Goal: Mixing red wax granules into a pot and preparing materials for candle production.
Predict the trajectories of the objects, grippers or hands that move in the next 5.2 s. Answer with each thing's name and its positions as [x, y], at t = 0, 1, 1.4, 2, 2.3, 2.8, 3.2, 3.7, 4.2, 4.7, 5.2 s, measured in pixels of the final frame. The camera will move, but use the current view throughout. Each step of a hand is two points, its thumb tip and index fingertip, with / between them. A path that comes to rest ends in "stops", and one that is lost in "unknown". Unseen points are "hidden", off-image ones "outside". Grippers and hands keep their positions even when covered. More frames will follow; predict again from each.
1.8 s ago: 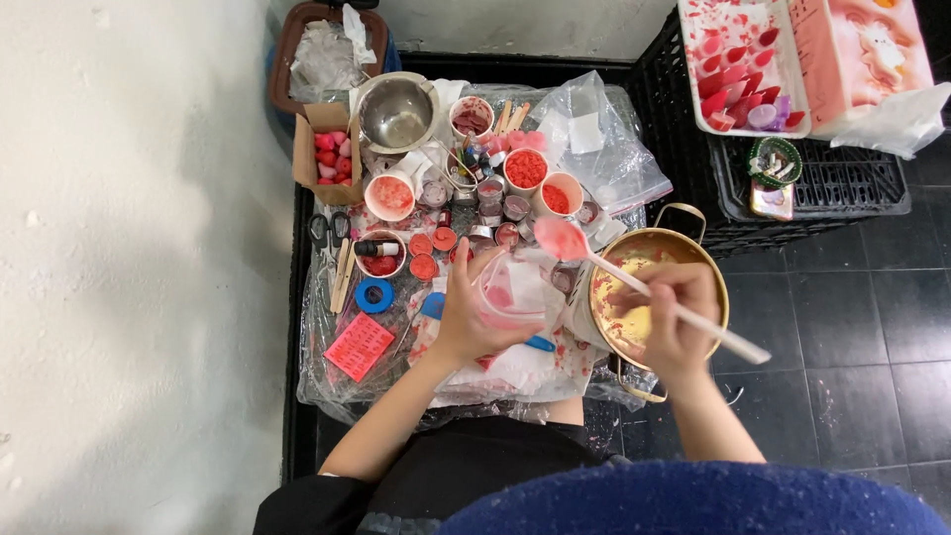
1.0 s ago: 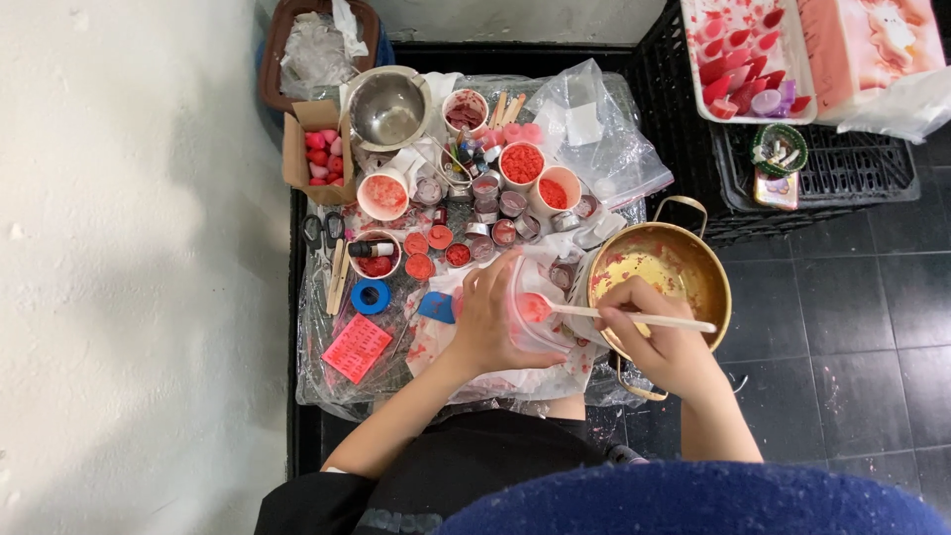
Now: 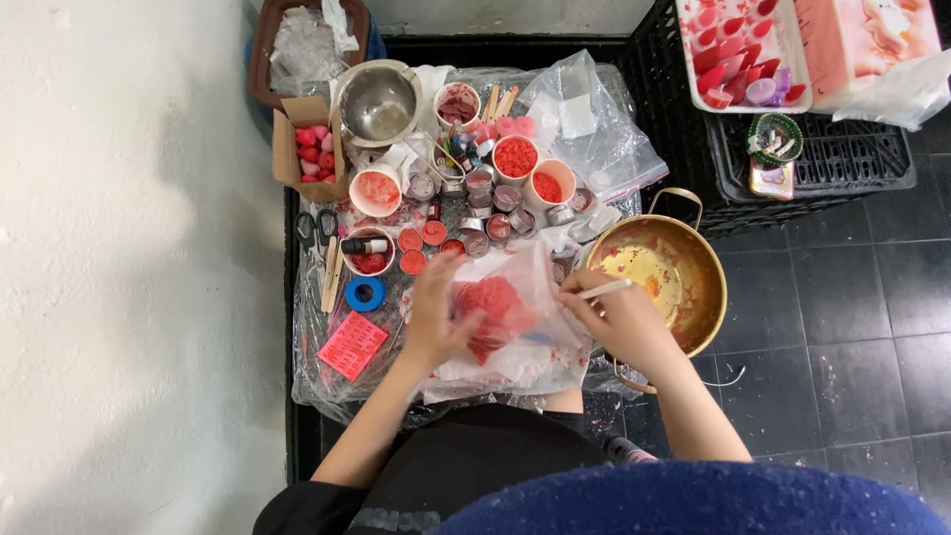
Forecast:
clear zip bag of red wax granules: [502, 305] [504, 277] [591, 266] [609, 256] [583, 256] [571, 250] [580, 258] [586, 270] [585, 265] [567, 254] [562, 249]
long white plastic spoon: [572, 297] [610, 296] [675, 312] [718, 319] [742, 333] [742, 335] [721, 334] [677, 321] [705, 320] [749, 335] [739, 337]
left hand: [486, 312]/[461, 258] [448, 273]/[453, 255] [529, 234]/[540, 227] [565, 229]/[563, 211] [539, 223]/[542, 213] [529, 219]/[532, 207] [534, 222]/[538, 217] [547, 231]/[553, 219] [536, 218]/[558, 222] [522, 210]/[548, 213] [515, 209]/[543, 210]
right hand: [562, 302]/[564, 298] [600, 289]/[601, 281] [683, 305]/[678, 311] [733, 311]/[727, 322] [757, 326]/[749, 334] [749, 339]/[751, 330] [725, 334]/[721, 323] [686, 315]/[670, 312] [716, 314]/[702, 307] [764, 330]/[756, 322] [753, 338]/[748, 331]

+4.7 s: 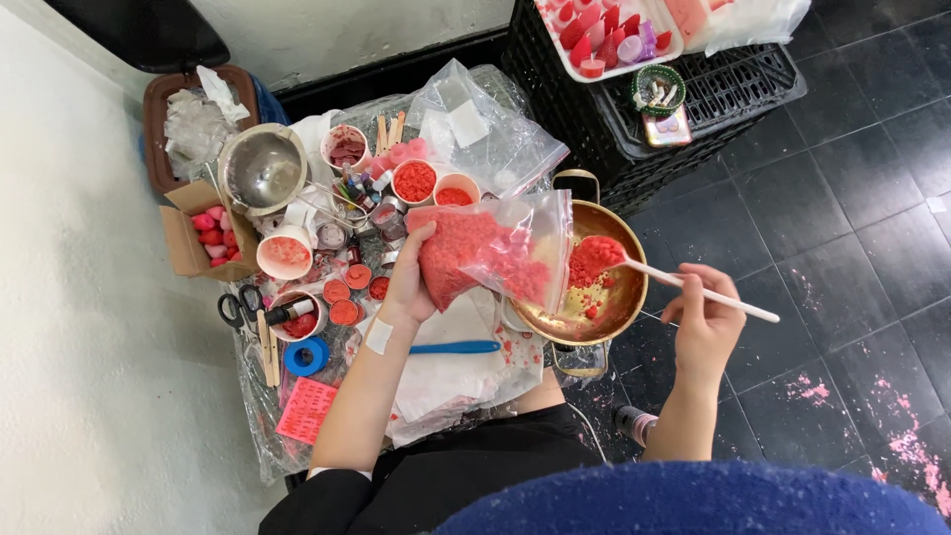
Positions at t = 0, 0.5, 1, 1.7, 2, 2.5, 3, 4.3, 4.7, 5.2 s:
long white plastic spoon: [681, 282] [671, 288] [608, 294] [609, 283] [631, 280] [648, 287] [663, 279] [598, 287] [624, 272] [659, 280]
left hand: [430, 224]/[462, 218] [425, 225]/[457, 216] [434, 231]/[466, 221] [444, 236]/[473, 224] [443, 238]/[471, 226] [427, 227]/[458, 214] [413, 229]/[443, 214] [419, 234]/[441, 214] [445, 240]/[473, 226] [433, 236]/[457, 221]
right hand: [692, 274]/[684, 268] [683, 285]/[678, 279] [606, 288]/[596, 285] [622, 274]/[605, 278] [647, 272]/[631, 274] [655, 287]/[650, 279] [665, 274]/[662, 269] [599, 281]/[587, 282] [643, 265]/[626, 267] [670, 280]/[661, 280]

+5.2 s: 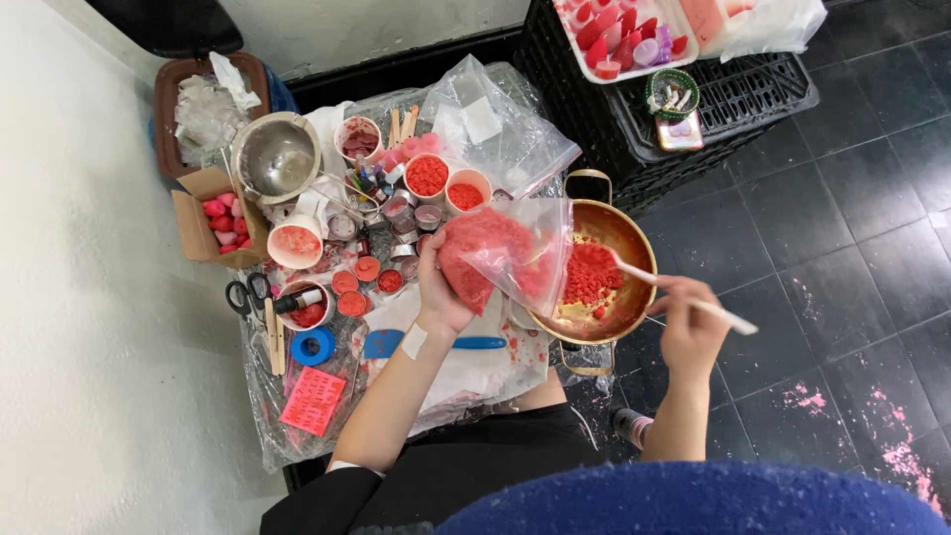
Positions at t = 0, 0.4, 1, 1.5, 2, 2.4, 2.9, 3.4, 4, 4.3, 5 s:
clear zip bag of red wax granules: [504, 257] [485, 254] [463, 251] [445, 273] [386, 300] [359, 321] [402, 309] [407, 337] [399, 326] [408, 332] [417, 334]
long white plastic spoon: [666, 285] [662, 282] [668, 289] [678, 290] [594, 278] [474, 303] [486, 305] [483, 310] [458, 306] stops
left hand: [442, 233]/[465, 219] [423, 234]/[453, 220] [402, 239]/[426, 220] [388, 264]/[416, 240] [327, 308]/[353, 278] [327, 319]/[348, 289] [343, 317]/[372, 291] [375, 363]/[363, 332] [387, 285]/[386, 271] [407, 287]/[405, 277] [426, 297]/[417, 292]
right hand: [677, 286]/[668, 285] [667, 280]/[662, 275] [674, 282]/[667, 280] [690, 284]/[678, 279] [613, 278]/[595, 272] [475, 313]/[466, 317] [459, 313]/[481, 311] [459, 318]/[485, 320] [436, 315]/[462, 315] [428, 309]/[459, 303] [432, 305]/[438, 294]

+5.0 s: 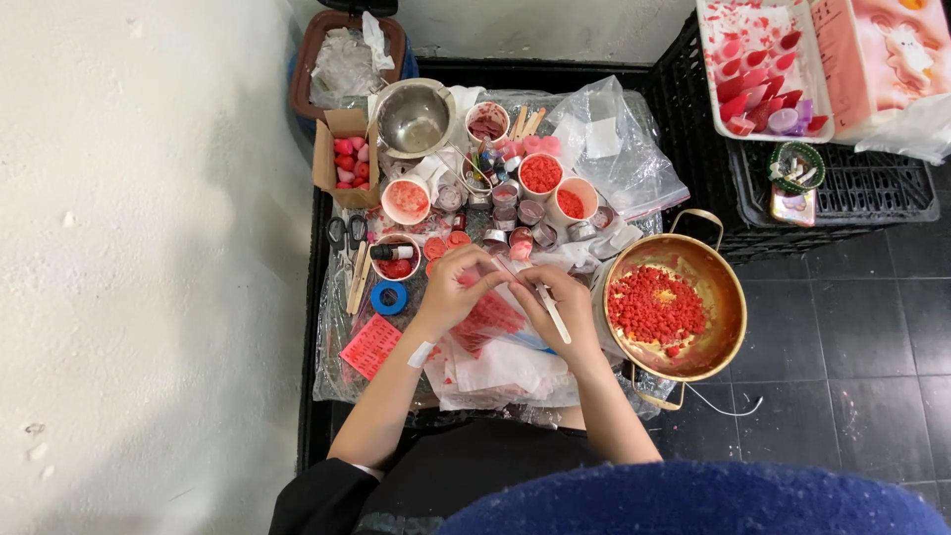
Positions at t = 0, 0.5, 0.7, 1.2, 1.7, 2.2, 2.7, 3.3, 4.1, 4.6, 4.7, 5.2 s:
clear zip bag of red wax granules: [489, 311] [492, 313] [489, 313] [488, 309] [486, 313] [473, 311] [467, 311] [459, 310] [604, 107] [583, 130] [579, 136] [564, 153]
long white plastic spoon: [541, 290] [541, 290] [545, 295] [556, 294] [559, 297] [558, 303] [547, 297] [522, 291] [685, 108] [635, 137] [638, 142] [635, 168]
paper cup of red wax granules: [574, 201] [574, 201] [574, 201] [574, 201] [574, 201] [574, 201] [574, 201] [574, 201] [574, 201] [557, 200] [558, 197] [534, 210]
left hand: [506, 279]/[499, 273] [504, 278]/[496, 267] [507, 291]/[506, 273] [505, 282]/[503, 276] [498, 287]/[497, 281] [465, 278]/[472, 278] [455, 285]/[455, 278] [442, 287]/[441, 281] [551, 229]/[542, 180] [560, 232]/[556, 168] [564, 230]/[554, 163] [542, 243]/[520, 172]
right hand: [512, 288]/[521, 279] [515, 289]/[523, 280] [517, 293]/[525, 290] [532, 293]/[537, 287] [531, 296]/[539, 294] [527, 303]/[540, 303] [523, 296]/[529, 294] [494, 297]/[499, 290] [657, 70]/[665, 69] [620, 128]/[628, 129] [612, 135]/[624, 124] [614, 159]/[614, 146]

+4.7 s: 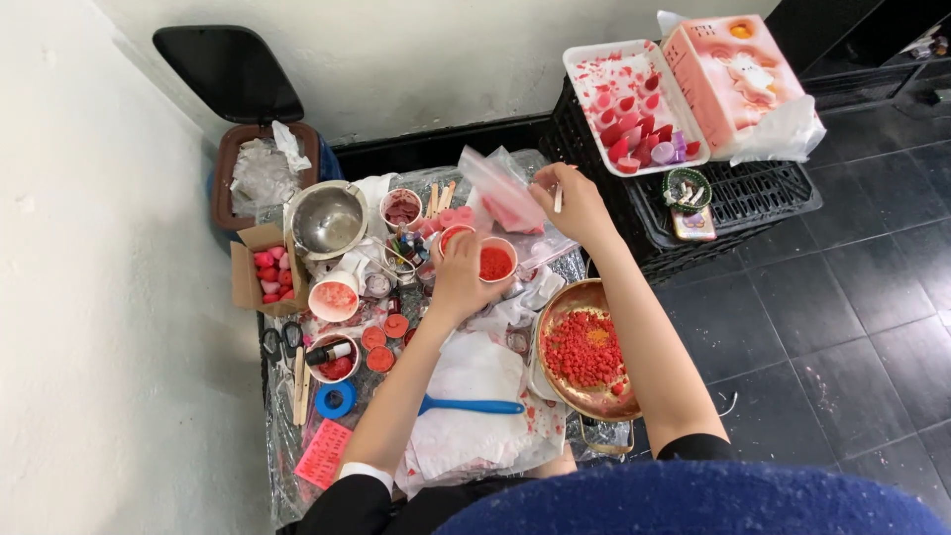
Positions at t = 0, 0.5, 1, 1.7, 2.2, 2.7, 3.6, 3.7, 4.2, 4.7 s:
clear zip bag of red wax granules: [505, 195] [492, 217] stops
long white plastic spoon: [559, 192] [558, 220] [664, 358] [586, 364] [591, 373] [634, 368] [675, 364] [695, 365] [707, 375] [626, 378]
paper cup of red wax granules: [495, 262] [469, 295] [536, 329] [566, 333] [569, 332] [610, 335] [613, 323] [609, 321] [615, 318] [623, 331]
left hand: [513, 285]/[487, 225] [491, 307]/[453, 247] [535, 341]/[516, 283] [547, 349]/[534, 285] [547, 349]/[529, 280] [572, 354]/[571, 291] [573, 352]/[570, 286] [570, 349]/[566, 283] [572, 346]/[567, 282] [579, 356]/[583, 296]
right hand: [533, 190]/[542, 178] [537, 217]/[535, 204] [732, 377]/[681, 355] [581, 376]/[573, 366] [583, 380]/[577, 375] [644, 365]/[629, 365] [711, 355]/[675, 368] [729, 359]/[690, 370] [734, 377]/[700, 362] [620, 389]/[608, 381]

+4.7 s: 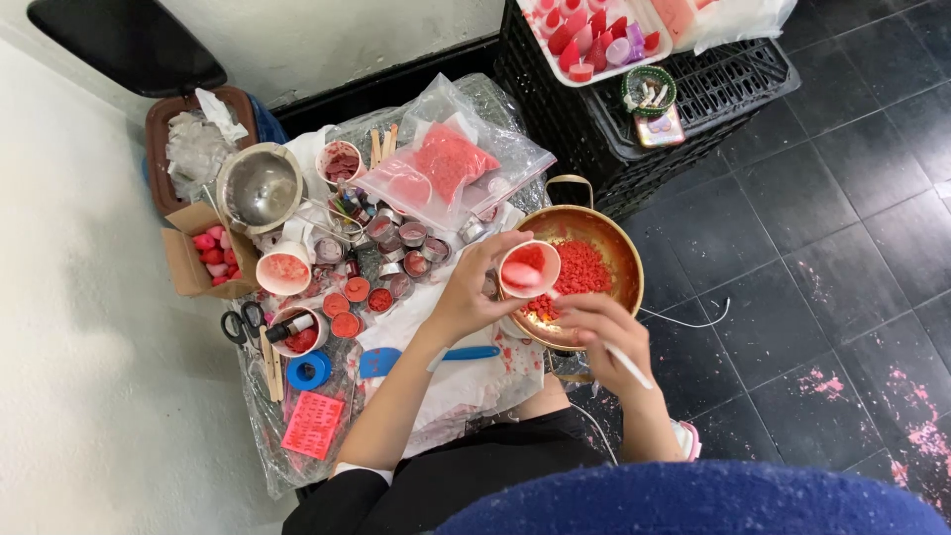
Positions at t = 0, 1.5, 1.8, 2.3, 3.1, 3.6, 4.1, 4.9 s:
long white plastic spoon: [576, 317] [594, 308] [613, 302] [609, 294] [629, 297] [585, 313] [622, 310] [613, 309]
paper cup of red wax granules: [528, 269] [527, 268] [530, 267] [535, 269] [512, 255] [527, 255] [545, 244] [546, 257]
left hand: [531, 301]/[524, 239] [527, 302]/[531, 241] [529, 302]/[537, 243] [537, 305]/[534, 239] [519, 289]/[497, 223] [518, 282]/[520, 229] [533, 265]/[561, 246] [536, 290]/[542, 233]
right hand: [570, 328]/[559, 322] [589, 307]/[573, 312] [630, 287]/[596, 301] [630, 277]/[601, 296] [618, 297]/[615, 292] [578, 310]/[569, 303] [619, 306]/[603, 300] [624, 309]/[606, 301]

